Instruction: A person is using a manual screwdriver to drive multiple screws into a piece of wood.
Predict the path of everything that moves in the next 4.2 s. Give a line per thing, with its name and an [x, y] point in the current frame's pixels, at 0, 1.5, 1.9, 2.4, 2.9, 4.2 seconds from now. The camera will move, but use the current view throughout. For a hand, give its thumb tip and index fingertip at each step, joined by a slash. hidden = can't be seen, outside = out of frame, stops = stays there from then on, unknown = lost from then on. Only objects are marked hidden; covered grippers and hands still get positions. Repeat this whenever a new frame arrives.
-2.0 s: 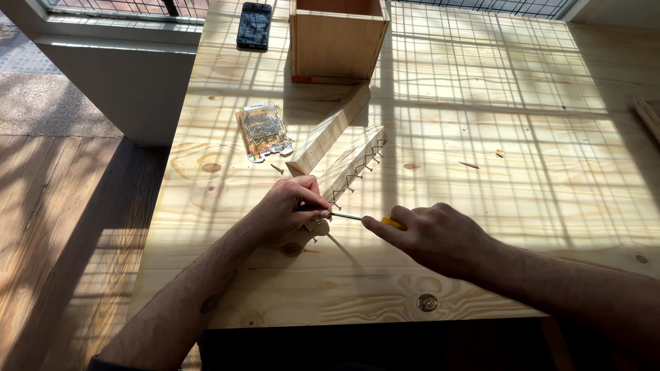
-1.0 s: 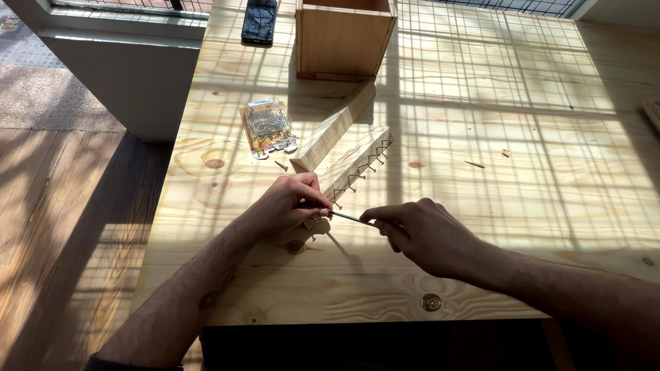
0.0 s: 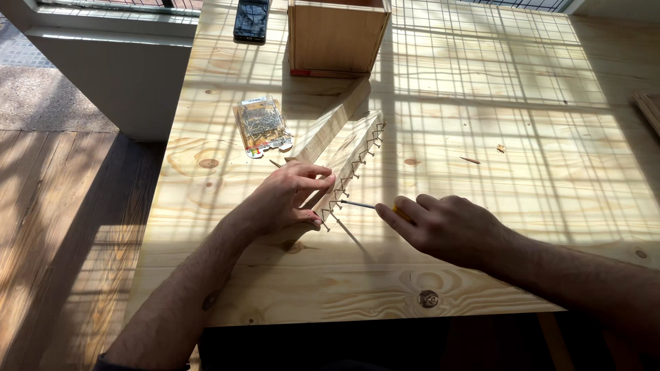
right hand: [412, 216]/[385, 208] [405, 220]/[383, 211] [398, 214]/[386, 207] [410, 214]/[379, 207] [398, 226]/[383, 212] [396, 217]/[377, 213]

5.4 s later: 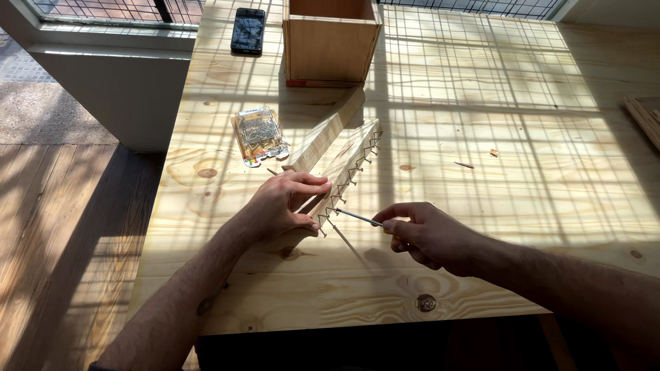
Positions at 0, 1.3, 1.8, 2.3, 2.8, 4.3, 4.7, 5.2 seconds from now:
yellow-handled screwdriver: [382, 224] [385, 215] [385, 224] [381, 221] [384, 227] [425, 139] [411, 158] [412, 171]
left hand: [320, 233]/[330, 187] [321, 233]/[330, 187] [321, 234]/[332, 189] [322, 234]/[332, 188] [322, 234]/[332, 190] [292, 209]/[313, 177] [300, 214]/[306, 186] [275, 180]/[276, 171]
right hand: [387, 228]/[374, 225] [402, 220]/[389, 216] [394, 215]/[378, 211] [397, 224]/[388, 225] [394, 221]/[379, 224] [418, 149]/[420, 143] [411, 165]/[413, 155] [431, 150]/[429, 150]

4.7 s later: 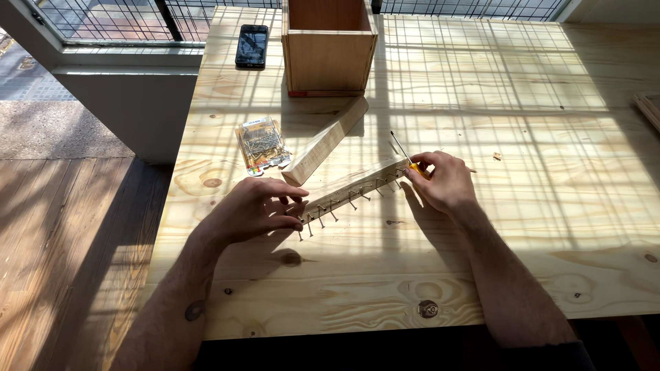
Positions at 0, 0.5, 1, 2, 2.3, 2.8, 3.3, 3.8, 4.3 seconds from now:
yellow-handled screwdriver: [411, 164] [413, 176] [410, 170] [412, 172] [413, 171] [413, 171] [412, 171] [417, 176] [417, 176]
clear plastic pack of screws: [263, 145] [263, 145] [263, 145] [267, 143] [262, 128] [262, 127] [262, 141] stops
small brass screw: hidden hidden [257, 169] hidden hidden hidden hidden [343, 201] [350, 197]
left hand: [300, 221]/[306, 193] [277, 188]/[278, 179] [262, 163]/[266, 154] [276, 157]/[255, 131] [273, 141]/[245, 124] [270, 134]/[245, 123] [310, 169]/[321, 178] [345, 205]/[343, 175] [319, 212]/[322, 190]
right hand: [411, 170]/[413, 160] [430, 155]/[429, 155] [408, 180]/[411, 164] [409, 180]/[411, 163] [410, 181]/[411, 164] [410, 180]/[411, 163] [404, 175]/[413, 164] [350, 205]/[345, 205] [360, 195]/[358, 193]

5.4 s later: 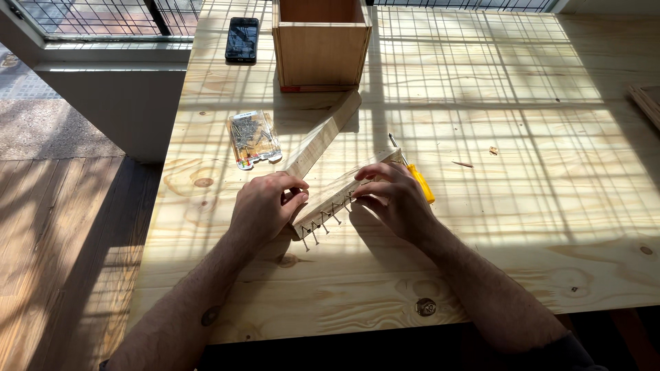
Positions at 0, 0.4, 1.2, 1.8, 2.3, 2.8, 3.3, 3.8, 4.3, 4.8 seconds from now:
yellow-handled screwdriver: [415, 173] [415, 173] [415, 173] [415, 173] [410, 170] [404, 192] [400, 201] [397, 197] [390, 194] [392, 193]
wood block with zigzag line and screws: [343, 193] [344, 193] [345, 195] [343, 185] [338, 181] stops
small brass screw: [351, 197] [351, 196] [351, 198] [347, 196] [342, 191] stops
left hand: [303, 197]/[304, 188] [303, 197]/[305, 187] [348, 198]/[351, 195] [349, 196]/[346, 195] [343, 189]/[341, 184] stops
right hand: [356, 197]/[356, 196] [355, 198]/[353, 198] [353, 201]/[355, 197] [360, 191]/[364, 174] [406, 184]/[417, 164] [418, 196]/[402, 180] [412, 209]/[396, 195] [419, 202]/[403, 200] [405, 196]/[393, 197] [402, 201]/[390, 197]

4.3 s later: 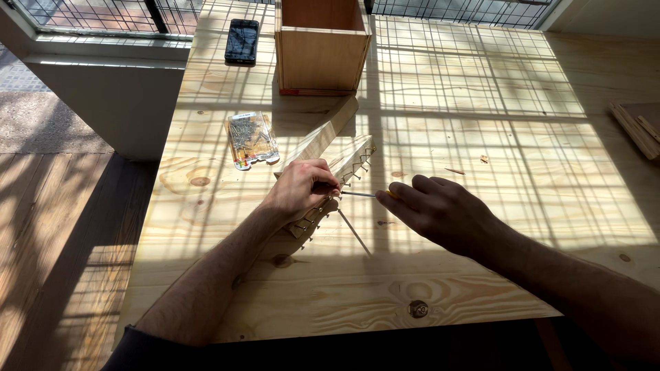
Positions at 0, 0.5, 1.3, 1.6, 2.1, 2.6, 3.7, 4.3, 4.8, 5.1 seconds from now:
left hand: [338, 192]/[338, 187] [338, 191]/[339, 185] [338, 190]/[342, 185] [338, 191]/[342, 185] [335, 190]/[340, 185] [337, 191]/[341, 186] [336, 189]/[340, 185] [336, 188]/[340, 186] [316, 190]/[327, 178] [317, 190]/[329, 177]
right hand: [402, 197]/[391, 199] [399, 203]/[388, 199] [398, 191]/[383, 193] [398, 190]/[385, 200] [400, 197]/[387, 190] [395, 188]/[384, 199] [403, 208]/[392, 188] [386, 194]/[376, 197] [398, 202]/[388, 200] [388, 195]/[376, 191]

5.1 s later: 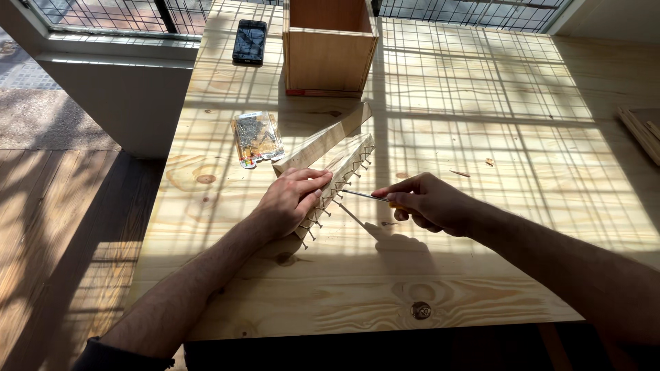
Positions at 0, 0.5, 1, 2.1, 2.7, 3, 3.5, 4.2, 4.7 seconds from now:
right hand: [391, 196]/[380, 193] [406, 202]/[395, 190] [398, 197]/[382, 196] [394, 204]/[381, 203] [407, 211]/[389, 207] [395, 201]/[384, 204] [409, 208]/[394, 211] [409, 215]/[403, 199] [395, 211]/[387, 202]

